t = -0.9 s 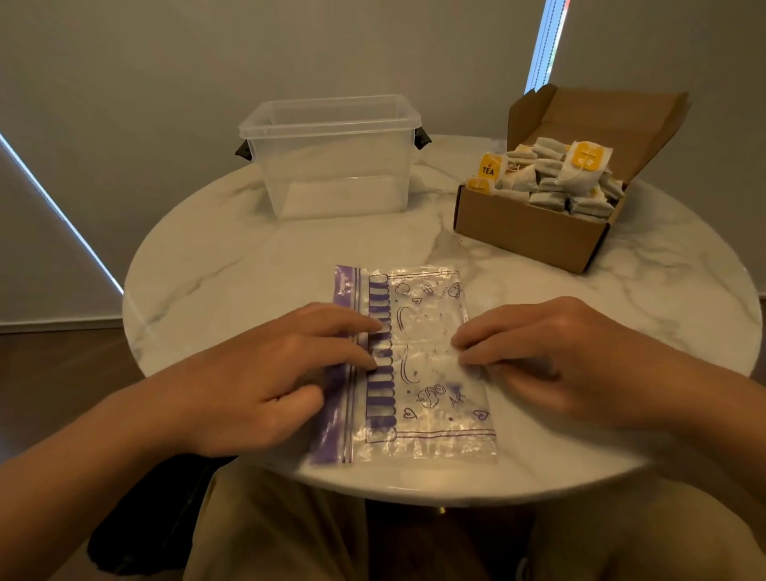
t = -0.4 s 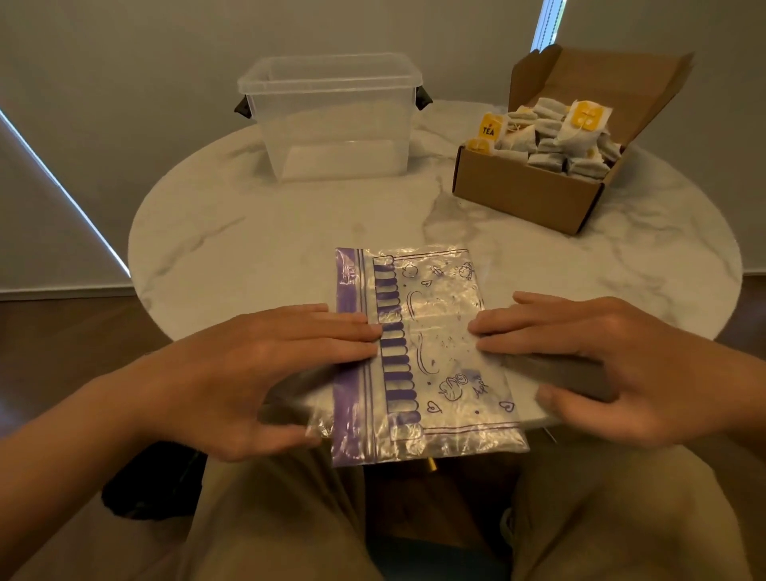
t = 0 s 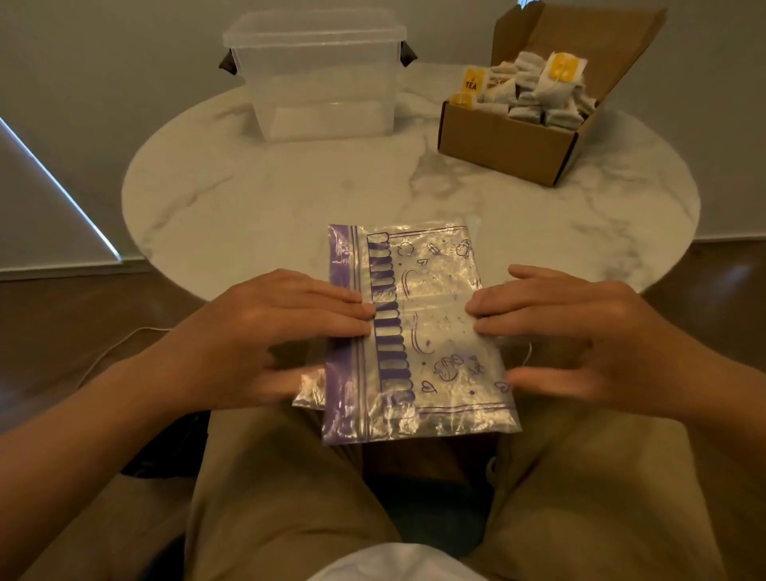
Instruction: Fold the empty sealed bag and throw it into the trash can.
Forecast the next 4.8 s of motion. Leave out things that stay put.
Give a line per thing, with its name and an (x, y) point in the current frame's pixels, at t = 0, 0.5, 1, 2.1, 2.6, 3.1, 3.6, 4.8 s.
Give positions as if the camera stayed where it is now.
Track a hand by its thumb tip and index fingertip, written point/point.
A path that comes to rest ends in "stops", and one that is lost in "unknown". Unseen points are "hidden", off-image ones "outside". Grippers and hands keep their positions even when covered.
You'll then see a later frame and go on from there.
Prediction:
clear zip bag with purple print: (416, 331) (414, 260) (404, 249) (409, 272) (409, 278) (403, 290) (369, 213) outside
left hand: (343, 366)/(366, 319) (358, 276)/(371, 245) (359, 254)/(331, 168) (413, 287)/(418, 215) (401, 311)/(410, 238) (373, 317)/(402, 278) (333, 226)/(335, 215) outside
right hand: (497, 379)/(475, 322) (485, 290)/(473, 300) (467, 254)/(460, 223) (412, 280)/(404, 225) (418, 312)/(407, 233) (462, 314)/(415, 276) (410, 185)/(410, 192) outside

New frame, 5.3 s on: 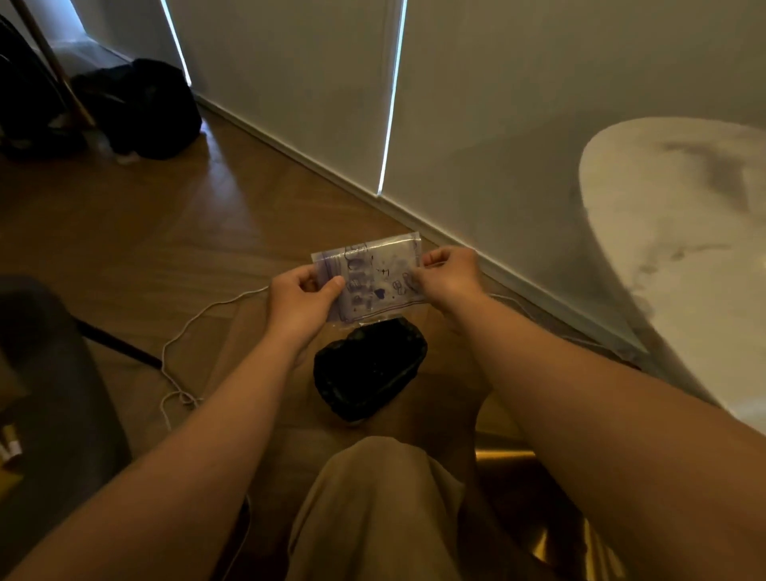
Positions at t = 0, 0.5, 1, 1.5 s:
clear zip bag with purple print: (370, 278) (377, 335) (372, 360) (373, 366)
left hand: (340, 276)/(338, 266) (362, 339)/(348, 338) (349, 366)/(351, 371) (363, 372)/(361, 376)
right hand: (408, 274)/(417, 266) (405, 325)/(407, 318) (398, 346)/(393, 346) (387, 359)/(389, 356)

